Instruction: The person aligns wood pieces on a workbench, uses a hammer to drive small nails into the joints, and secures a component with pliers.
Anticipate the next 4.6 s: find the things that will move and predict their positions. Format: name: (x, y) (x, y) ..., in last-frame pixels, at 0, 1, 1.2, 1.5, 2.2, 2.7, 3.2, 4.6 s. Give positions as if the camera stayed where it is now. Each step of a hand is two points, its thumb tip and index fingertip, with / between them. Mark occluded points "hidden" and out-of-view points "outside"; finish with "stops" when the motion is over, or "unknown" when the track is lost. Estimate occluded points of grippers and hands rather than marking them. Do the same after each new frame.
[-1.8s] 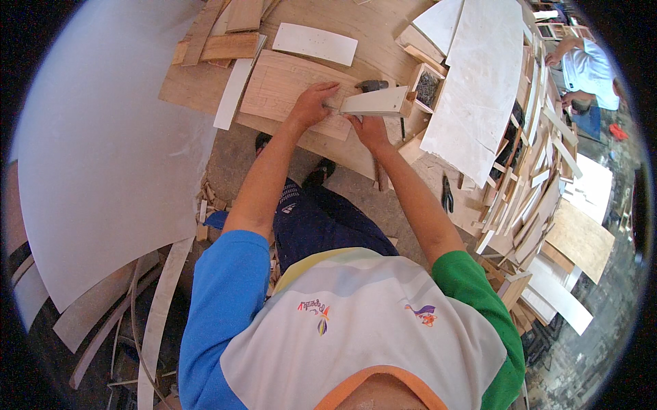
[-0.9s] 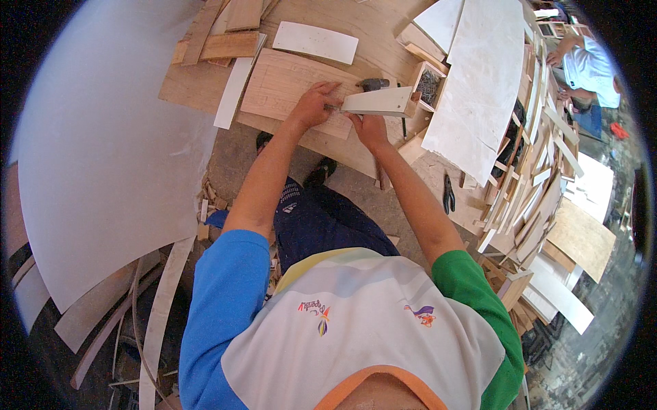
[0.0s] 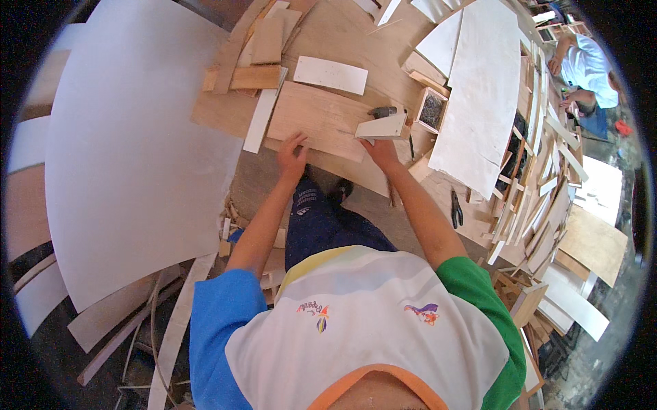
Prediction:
rectangular plywood panel: (319, 121) (323, 119) (322, 120) (324, 120) (318, 118) (318, 118) (320, 124) (323, 137)
white-faced wooden post: (382, 127) (380, 133) (379, 132) (380, 131) (374, 127) (378, 127) (373, 132) (374, 139)
left hand: (308, 149)/(306, 136) (279, 141)/(273, 124) (280, 140)/(273, 121) (286, 129)/(277, 109) (371, 141)/(373, 116) (369, 141)/(374, 117) (356, 114)/(366, 100) (353, 114)/(350, 104)
right hand: (359, 141)/(366, 133) (362, 142)/(368, 130) (361, 143)/(368, 131) (362, 140)/(368, 130) (360, 140)/(367, 123) (379, 117)/(364, 120) (377, 119)/(363, 121) (370, 123)/(365, 127)

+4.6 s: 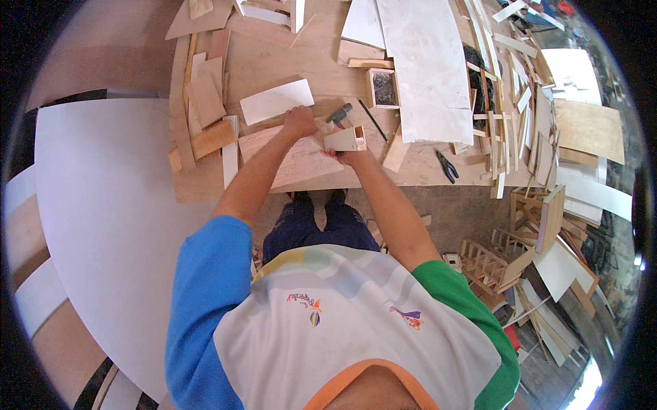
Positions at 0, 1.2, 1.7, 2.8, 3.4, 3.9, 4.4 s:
rectangular plywood panel: (298, 158) (293, 160) (294, 168) (292, 102) (298, 105) (310, 100) (320, 99)
white-faced wooden post: (344, 139) (344, 140) (349, 155) (354, 147) (355, 144) (364, 137) (373, 137)
left hand: (315, 125)/(307, 116) (293, 151)/(280, 130) (293, 154)/(294, 138) (291, 129)/(318, 118) (288, 132)/(313, 108) (295, 125)/(325, 102) (305, 128)/(340, 104)
right hand: (333, 127)/(330, 132) (334, 130)/(329, 135) (333, 140)/(328, 144) (341, 121)/(344, 95) (340, 121)/(341, 93) (347, 114)/(350, 87) (354, 111)/(356, 87)

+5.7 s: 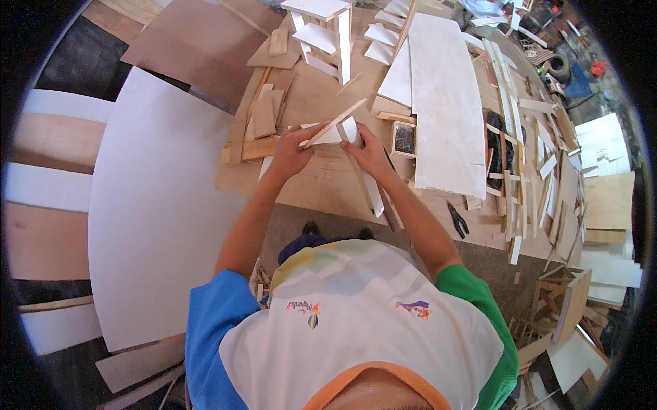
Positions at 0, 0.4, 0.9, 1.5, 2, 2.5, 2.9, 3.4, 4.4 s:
rectangular plywood panel: (323, 127) (297, 97) (291, 83) (302, 86) (302, 110) (316, 158) stops
white-faced wooden post: (361, 167) (349, 158) (349, 149) (354, 147) (346, 158) (357, 189) (348, 179) stops
left hand: (310, 149)/(324, 124) (294, 121)/(324, 103) (288, 110)/(324, 93) (299, 110)/(334, 92) (305, 133)/(337, 121) (306, 136)/(307, 129) (314, 157)/(311, 143) (393, 240)/(395, 235) (466, 231)/(464, 232)
right hand: (341, 145)/(350, 124) (334, 127)/(346, 104) (338, 117)/(348, 91) (344, 116)/(352, 93) (343, 139)/(351, 118) (374, 159)/(385, 164) (369, 172)/(381, 170) (413, 249)/(413, 246) (467, 241)/(473, 236)

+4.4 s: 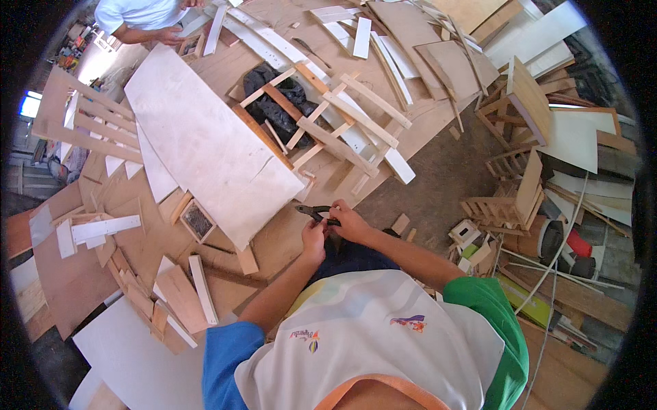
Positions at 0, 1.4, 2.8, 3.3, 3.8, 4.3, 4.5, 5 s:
rectangular plywood panel: (183, 298) (183, 298) (183, 298) (183, 298) (183, 299) (184, 300) (171, 305) (147, 322)
white-faced wooden post: (203, 290) (203, 290) (203, 290) (205, 285) (213, 280) (214, 288) (205, 290) (192, 286)
black pliers: (318, 213) (322, 36) hidden hidden hidden hidden hidden hidden
left hand: (324, 218)/(325, 217) (325, 40)/(318, 40) (238, 259)/(236, 253) (217, 296)/(202, 299) (197, 301)/(185, 301) (186, 298)/(181, 293) (176, 300)/(170, 299) (164, 323)/(162, 315)
right hand: (332, 228)/(333, 217) (324, 46)/(324, 39) (258, 238)/(254, 234) (237, 273)/(233, 267) (215, 280)/(218, 267) (213, 284)/(217, 273) (207, 289)/(208, 272) (191, 288)/(187, 274)

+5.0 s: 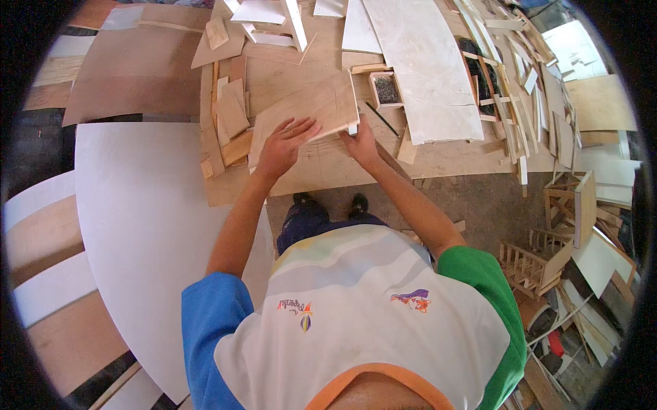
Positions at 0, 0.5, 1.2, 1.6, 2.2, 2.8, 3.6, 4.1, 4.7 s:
rectangular plywood panel: (306, 111) (289, 121) (270, 117) (290, 144) (295, 156) (305, 157) (314, 152) stops
white-faced wooden post: (352, 130) (344, 154) (345, 126) (366, 125) (342, 137) (367, 137) (369, 131) (365, 132) (372, 120)
left hand: (295, 139)/(318, 124) (285, 147)/(312, 135) (272, 142)/(299, 132) (295, 168)/(316, 160) (294, 177)/(298, 163) (276, 178)/(265, 161) (284, 175)/(275, 159) (294, 180)/(284, 161) (294, 180)/(284, 160)
right hand: (340, 133)/(351, 118) (327, 132)/(336, 109) (335, 127)/(345, 104) (360, 116)/(371, 104) (343, 145)/(346, 121) (356, 151)/(358, 133) (361, 147)/(360, 130) (358, 148)/(356, 132) (363, 137)/(364, 121)

